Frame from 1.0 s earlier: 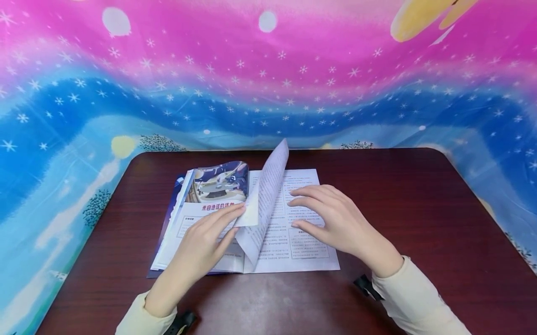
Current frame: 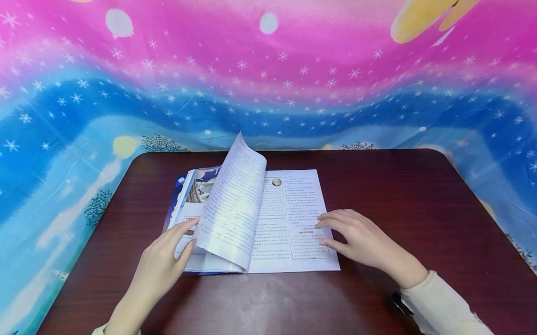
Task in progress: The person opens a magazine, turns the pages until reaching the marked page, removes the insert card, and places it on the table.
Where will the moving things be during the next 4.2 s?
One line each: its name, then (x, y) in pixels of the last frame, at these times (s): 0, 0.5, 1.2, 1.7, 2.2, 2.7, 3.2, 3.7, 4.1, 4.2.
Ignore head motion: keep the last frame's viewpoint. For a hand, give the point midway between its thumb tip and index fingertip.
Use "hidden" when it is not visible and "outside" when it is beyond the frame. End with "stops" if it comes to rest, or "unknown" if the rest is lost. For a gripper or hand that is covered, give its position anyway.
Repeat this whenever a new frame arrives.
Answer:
left hand: (198, 231) (183, 234) (173, 245) (178, 249) (187, 248) (187, 249) (187, 248) (187, 247) (199, 237) (208, 235)
right hand: (323, 238) (328, 246) (332, 253) (332, 253) (331, 252) (329, 248) (328, 241) (323, 231) (317, 225) (314, 223)

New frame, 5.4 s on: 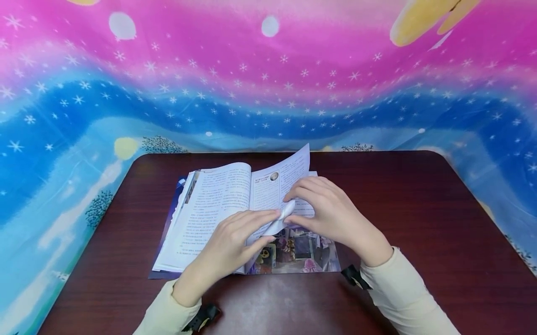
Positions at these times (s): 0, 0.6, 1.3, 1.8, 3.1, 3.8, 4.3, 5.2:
left hand: (279, 228) (268, 222) (226, 223) (203, 229) (177, 245) (173, 249) (182, 250) (186, 253)
right hand: (287, 213) (289, 207) (308, 220) (317, 228) (331, 250) (331, 253) (331, 252) (329, 244)

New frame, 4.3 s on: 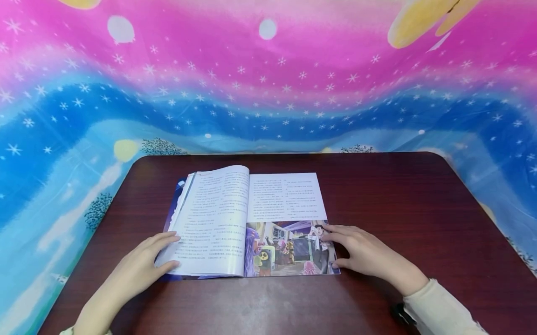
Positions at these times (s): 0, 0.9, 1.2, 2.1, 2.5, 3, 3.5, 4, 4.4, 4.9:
left hand: (181, 252) (185, 256) (186, 255) (226, 247) (263, 250) (284, 242) (284, 235) (266, 233) (247, 230) (221, 227)
right hand: (330, 254) (328, 246) (326, 241) (317, 230) (308, 225) (297, 221) (294, 220) (296, 220) (308, 226) (323, 237)

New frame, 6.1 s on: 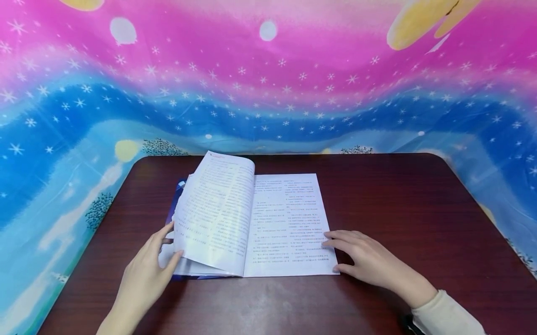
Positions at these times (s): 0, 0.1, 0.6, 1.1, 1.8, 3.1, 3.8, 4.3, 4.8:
left hand: (178, 239) (176, 239) (176, 249) (179, 256) (182, 261) (200, 251) (274, 240) (292, 235) (283, 231)
right hand: (332, 259) (333, 260) (332, 260) (332, 260) (332, 257) (317, 232) (304, 227) (299, 225) (296, 221)

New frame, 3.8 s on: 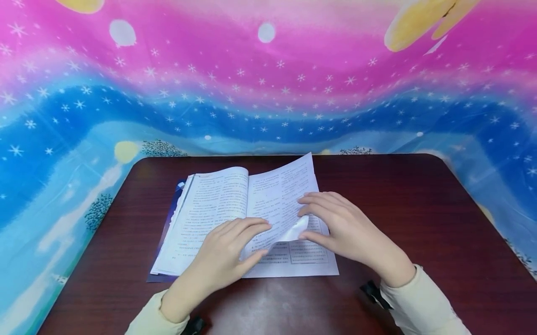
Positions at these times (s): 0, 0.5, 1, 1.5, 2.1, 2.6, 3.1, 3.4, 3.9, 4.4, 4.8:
left hand: (273, 241) (291, 235) (282, 231) (260, 228) (230, 231) (209, 236) (188, 240) (177, 242) (172, 249) (179, 254) (182, 258)
right hand: (303, 228) (298, 226) (295, 222) (303, 225) (316, 237) (325, 246) (327, 252) (328, 255) stops

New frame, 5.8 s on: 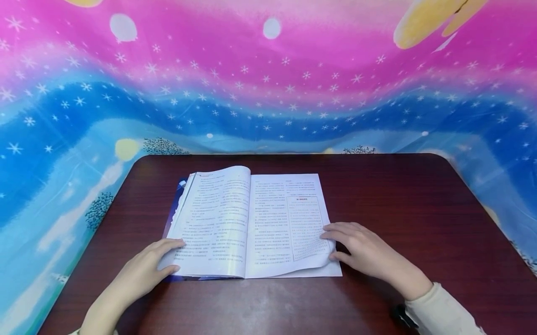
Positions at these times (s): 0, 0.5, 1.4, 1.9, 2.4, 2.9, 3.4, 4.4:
right hand: (329, 248) (328, 243) (320, 232) (308, 228) (300, 225) (294, 225) (292, 221) (314, 231)

